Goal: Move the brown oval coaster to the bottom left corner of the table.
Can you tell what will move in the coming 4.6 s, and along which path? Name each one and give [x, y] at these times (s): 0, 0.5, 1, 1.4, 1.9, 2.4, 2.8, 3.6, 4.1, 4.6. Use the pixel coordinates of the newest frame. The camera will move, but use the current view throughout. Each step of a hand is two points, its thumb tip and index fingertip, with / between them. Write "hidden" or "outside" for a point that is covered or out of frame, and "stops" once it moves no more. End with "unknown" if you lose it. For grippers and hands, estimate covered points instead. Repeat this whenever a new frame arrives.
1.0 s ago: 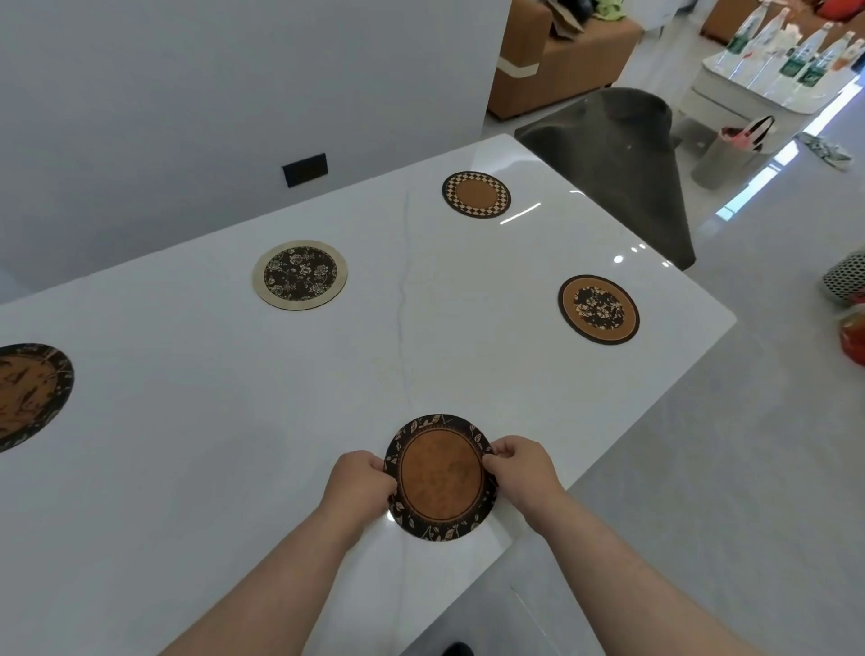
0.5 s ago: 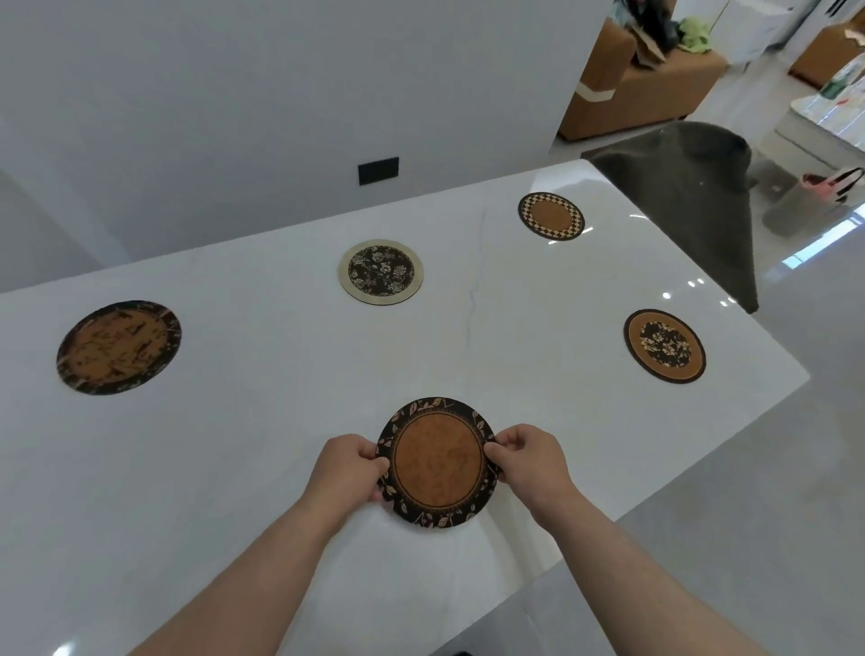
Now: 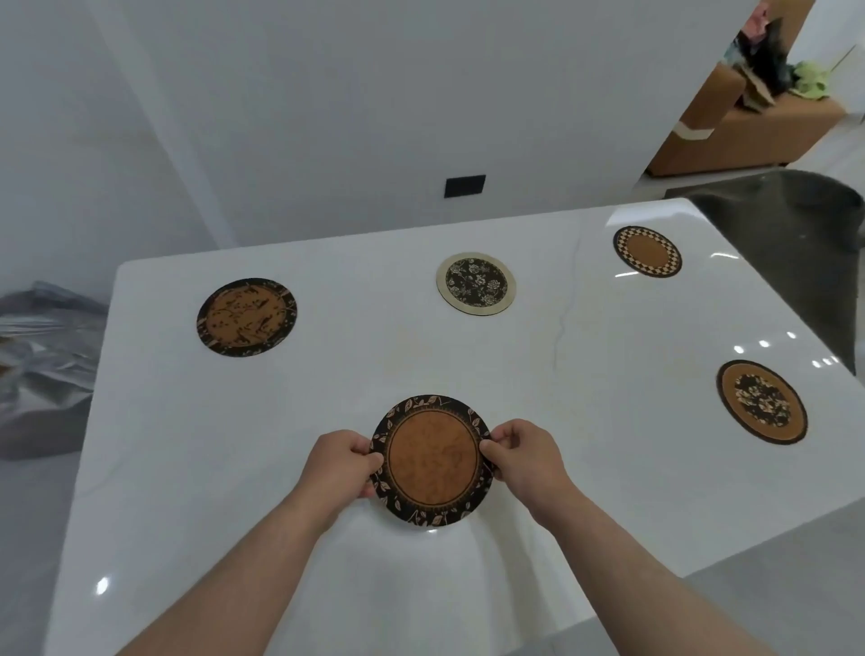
brown coaster with black leaf-patterned rim: [432, 460] [352, 477] [282, 517] [271, 566] [271, 571] [274, 566] [275, 557] [271, 556] [272, 554] [269, 525]
left hand: [375, 458]/[378, 459] [286, 487]/[288, 482] [210, 535]/[210, 529] [194, 591]/[200, 579] [229, 654]/[179, 544] [233, 639]/[194, 546] [234, 625]/[194, 538] [231, 617]/[197, 534] [214, 593]/[209, 544] [231, 544]/[229, 524]
right hand: [485, 445]/[490, 445] [403, 452]/[408, 451] [340, 484]/[341, 484] [332, 532]/[328, 527] [321, 599]/[318, 497] [315, 596]/[317, 499] [320, 585]/[319, 497] [312, 580]/[312, 491] [317, 540]/[314, 491] [382, 494]/[378, 448]

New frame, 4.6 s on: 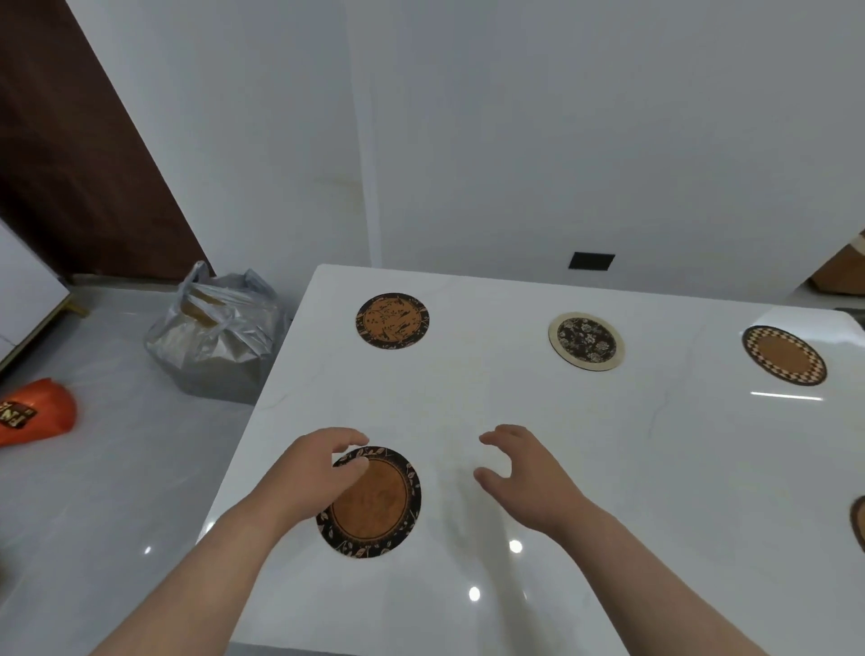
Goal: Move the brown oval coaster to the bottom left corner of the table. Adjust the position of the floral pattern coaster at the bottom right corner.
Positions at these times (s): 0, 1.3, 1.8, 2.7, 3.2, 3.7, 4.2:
black floral coaster with orange-brown ring: [860, 522] [860, 522] [860, 522] [860, 522] [860, 522] [860, 522] outside
left hand: [367, 458]/[371, 443] [684, 523]/[693, 491] [837, 608]/[844, 575] outside outside outside outside
right hand: [478, 468]/[481, 435] outside outside outside outside outside outside

